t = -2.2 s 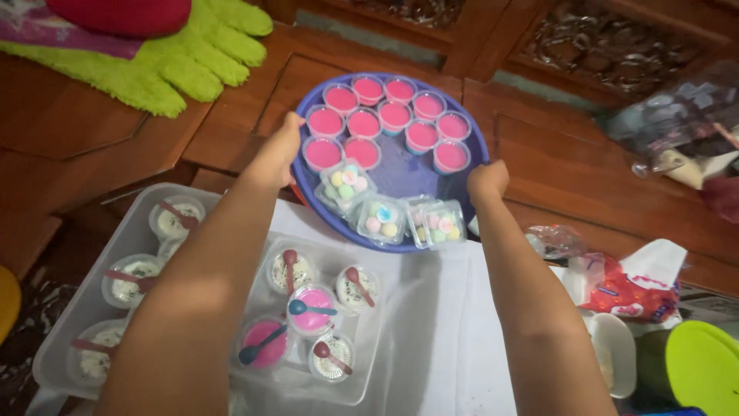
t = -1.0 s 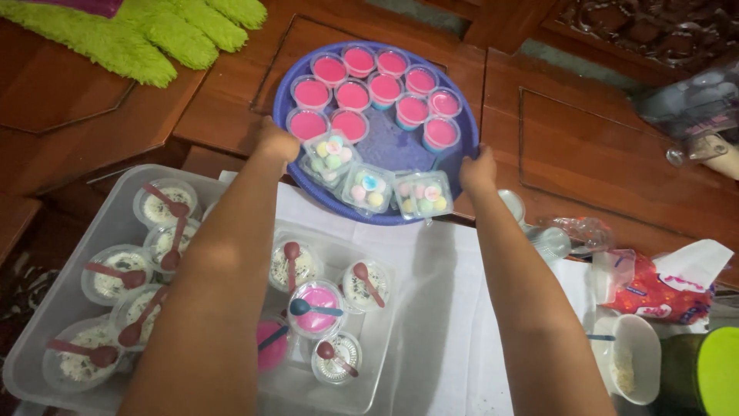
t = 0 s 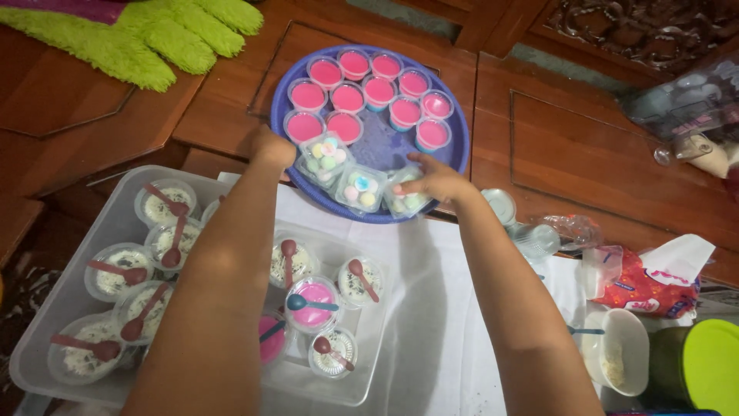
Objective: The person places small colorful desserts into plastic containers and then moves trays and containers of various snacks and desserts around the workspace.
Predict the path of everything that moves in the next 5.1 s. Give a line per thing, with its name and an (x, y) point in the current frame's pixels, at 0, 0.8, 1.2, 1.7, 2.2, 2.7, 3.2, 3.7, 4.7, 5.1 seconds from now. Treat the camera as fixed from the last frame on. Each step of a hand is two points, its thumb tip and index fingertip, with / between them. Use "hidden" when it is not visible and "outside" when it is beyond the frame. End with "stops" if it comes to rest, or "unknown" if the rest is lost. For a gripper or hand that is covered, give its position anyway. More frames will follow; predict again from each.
clear pack of pastel sweets: (406, 193) (432, 202) (439, 374) (431, 361) (443, 348) (429, 329) (426, 345) (431, 353) (424, 356) (410, 360)
left hand: (290, 156)/(285, 151) (289, 161)/(260, 129) (287, 153)/(263, 126) (342, 171)/(326, 140) (464, 375)/(439, 317) (453, 353)/(413, 309) (452, 351)/(415, 328) (444, 343)/(415, 329) (437, 347)/(400, 301) (506, 407)/(504, 393)
right hand: (395, 192)/(409, 157) (431, 203)/(436, 171) (441, 393)/(412, 351) (425, 387)/(431, 326) (491, 349)/(485, 341) (457, 367)/(458, 349) (448, 373)/(450, 356) (458, 376)/(457, 375) (482, 381)/(486, 381) (515, 408)/(519, 411)

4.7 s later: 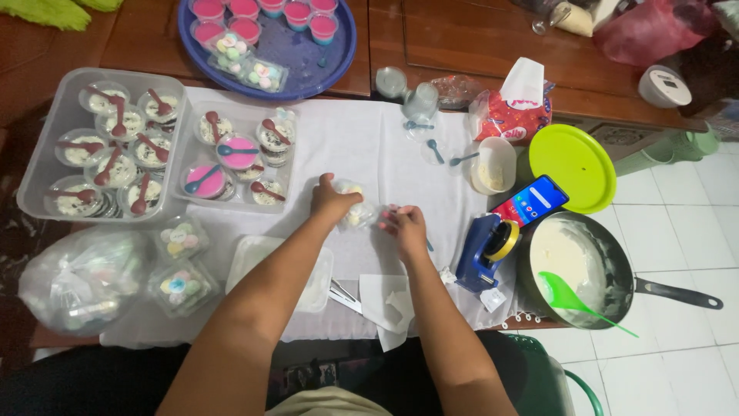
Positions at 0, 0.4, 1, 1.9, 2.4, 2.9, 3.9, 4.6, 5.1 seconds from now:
clear pack of pastel sweets: (356, 208) (332, 203) stops
clear pack of pastel sweets: (266, 75) (266, 75) (266, 75) (266, 75) (266, 75) (268, 88) (366, 194) hidden hidden
clear pack of pastel sweets: (230, 49) (230, 49) (230, 49) (233, 52) (231, 55) (234, 56) (239, 62) (203, 42) (213, 45)
clear pack of pastel sweets: hidden hidden hidden hidden hidden hidden hidden (241, 74) (295, 79)
left hand: (362, 197)/(333, 176) (401, 201)/(402, 198) (362, 175)/(365, 169) (224, 52)/(221, 52) (215, 54)/(213, 57) (237, 54)/(216, 65) (248, 67)/(226, 74) (220, 42)/(210, 56) (226, 46)/(212, 58)
right hand: (399, 211)/(401, 210) (409, 202)/(413, 205) (368, 175)/(367, 173) (323, 78)/(322, 73) (323, 72)/(323, 69) (266, 94)/(290, 86) (373, 198)/(371, 187) (237, 81)/(260, 72) (297, 83)/(311, 78)

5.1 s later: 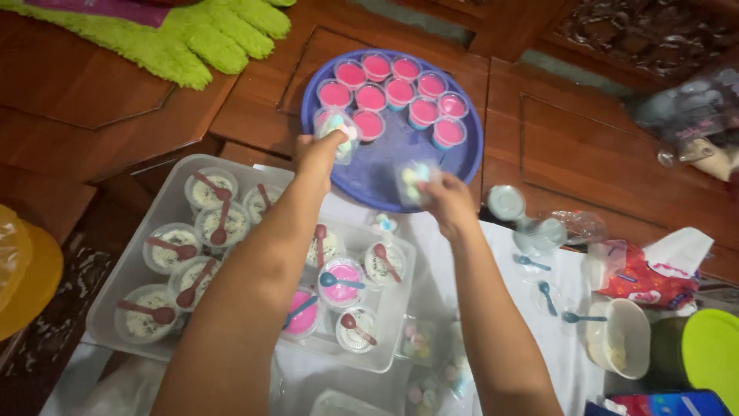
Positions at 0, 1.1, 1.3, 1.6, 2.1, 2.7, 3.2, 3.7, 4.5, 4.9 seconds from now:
clear pack of pastel sweets: (336, 133) (374, 149) (393, 161) (448, 223) (490, 372) (490, 371) (474, 395) stops
clear pack of pastel sweets: (416, 181) (429, 231) (461, 251) (545, 336) (515, 377) (530, 402) outside stops
shallow plastic tub of white powder: (344, 407) (344, 407) (344, 407) (344, 407) (344, 407) (344, 407) (368, 409) (385, 402) stops
clear rectangular lid: (344, 406) (344, 406) (344, 406) (344, 406) (344, 406) (344, 406) (369, 410) (385, 406) (388, 412) (390, 412)
small metal stapler: hidden hidden hidden outside outside outside outside outside outside (521, 397)
left hand: (348, 133)/(326, 138) (384, 152)/(358, 150) (404, 168)/(377, 159) (460, 242)/(423, 215) (500, 383)/(466, 367) (502, 383)/(453, 363) outside/(340, 391) outside/(323, 390) (333, 411)/(331, 404) outside/(336, 409)
right hand: (417, 185)/(429, 177) (431, 234)/(437, 226) (468, 256)/(470, 241) (545, 328)/(537, 296) (513, 350)/(517, 343) (522, 393)/(537, 371) outside outside/(440, 406) outside (512, 413)/(522, 413)

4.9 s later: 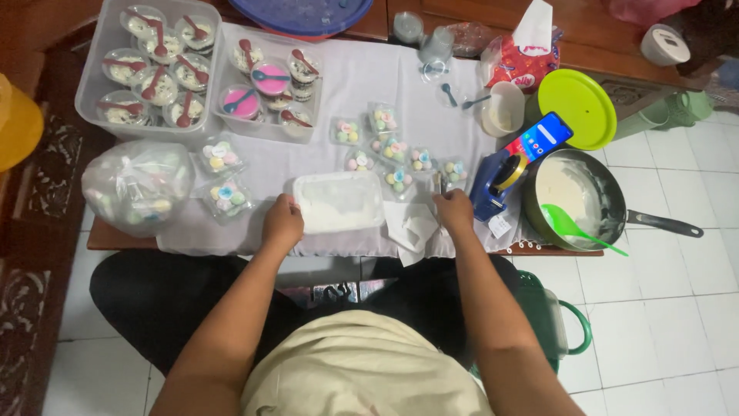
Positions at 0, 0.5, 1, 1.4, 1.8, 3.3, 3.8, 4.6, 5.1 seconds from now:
clear pack of pastel sweets: (394, 150) (394, 150) (394, 150) (394, 150) (394, 150) (394, 150) (394, 150) (374, 159) (354, 196)
clear rectangular lid: (337, 201) (340, 204) (340, 207) (339, 210) (338, 212) (407, 93) stops
small metal stapler: (440, 187) (430, 204) stops
left hand: (292, 208)/(294, 208) (299, 185)/(296, 183) (302, 186)/(301, 185) (303, 184)/(304, 184) (303, 182)/(305, 181) (297, 200)/(296, 195) (298, 197)/(295, 192) (348, 168)/(323, 151) (364, 202)/(350, 180)
right hand: (433, 196)/(442, 200) (374, 179)/(378, 179) (369, 179)/(370, 180) (374, 180)/(374, 181) (375, 179)/(374, 182) (424, 129)/(424, 122) (421, 151)/(425, 146) (382, 158)/(394, 158) (434, 207)/(445, 201)

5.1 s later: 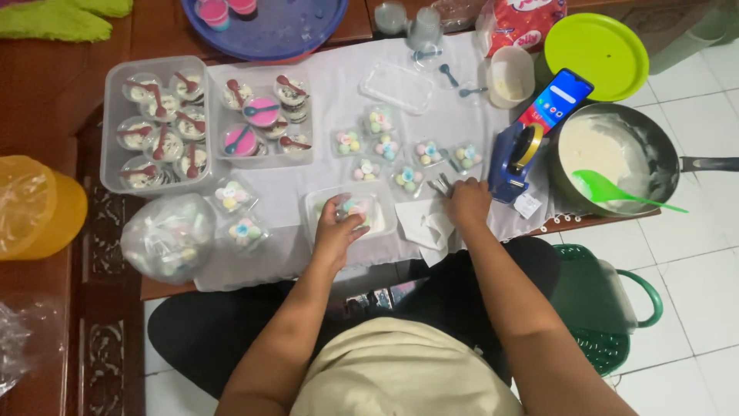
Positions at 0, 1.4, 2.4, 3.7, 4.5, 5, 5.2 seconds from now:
clear pack of pastel sweets: (353, 211) (407, 234) (360, 221) (361, 216) (379, 229) (382, 229) (375, 229)
small metal stapler: (439, 187) (443, 188) (423, 208) (395, 208) (386, 223) (390, 225) (423, 217)
left hand: (364, 216)/(347, 195) (413, 239)/(407, 212) (365, 224)/(352, 201) (371, 223)/(363, 201) (375, 220)/(383, 208) (375, 217)/(384, 209) (362, 211)/(371, 206)
right hand: (444, 202)/(455, 193) (451, 197)/(459, 193) (435, 211)/(423, 196) (398, 211)/(398, 202) (386, 233)/(392, 222) (400, 221)/(393, 227) (425, 208)/(423, 206)

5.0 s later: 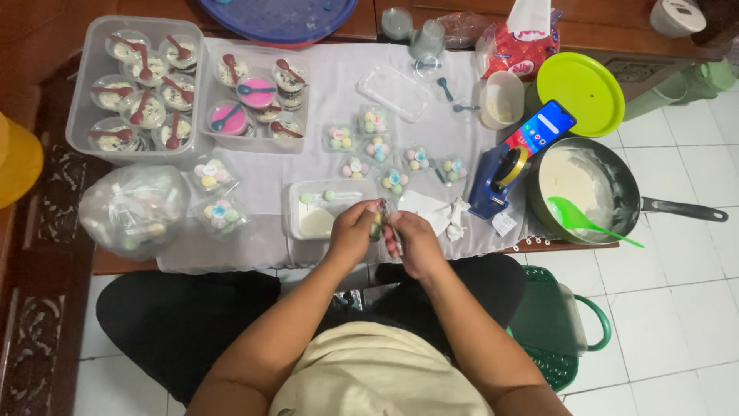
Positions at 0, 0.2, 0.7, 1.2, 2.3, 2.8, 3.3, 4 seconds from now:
clear pack of pastel sweets: (375, 222) (368, 221) (372, 229) (379, 224) (366, 212) (368, 219) (347, 205) hidden
small metal stapler: (387, 217) (417, 215) (420, 206) (423, 195) stops
left hand: (372, 208)/(381, 202) (360, 201)/(369, 197) (372, 208)/(375, 209) (379, 220)/(380, 217) (381, 231)/(354, 184) (375, 242)/(368, 192) (336, 228)/(346, 189) (354, 198)/(356, 200)
right hand: (395, 215)/(388, 220) (419, 206)/(416, 204) (385, 211)/(385, 205) (391, 215)/(390, 212) (385, 206)/(387, 208) (387, 215)/(388, 211) (375, 207)/(383, 198) (383, 214)/(389, 204)

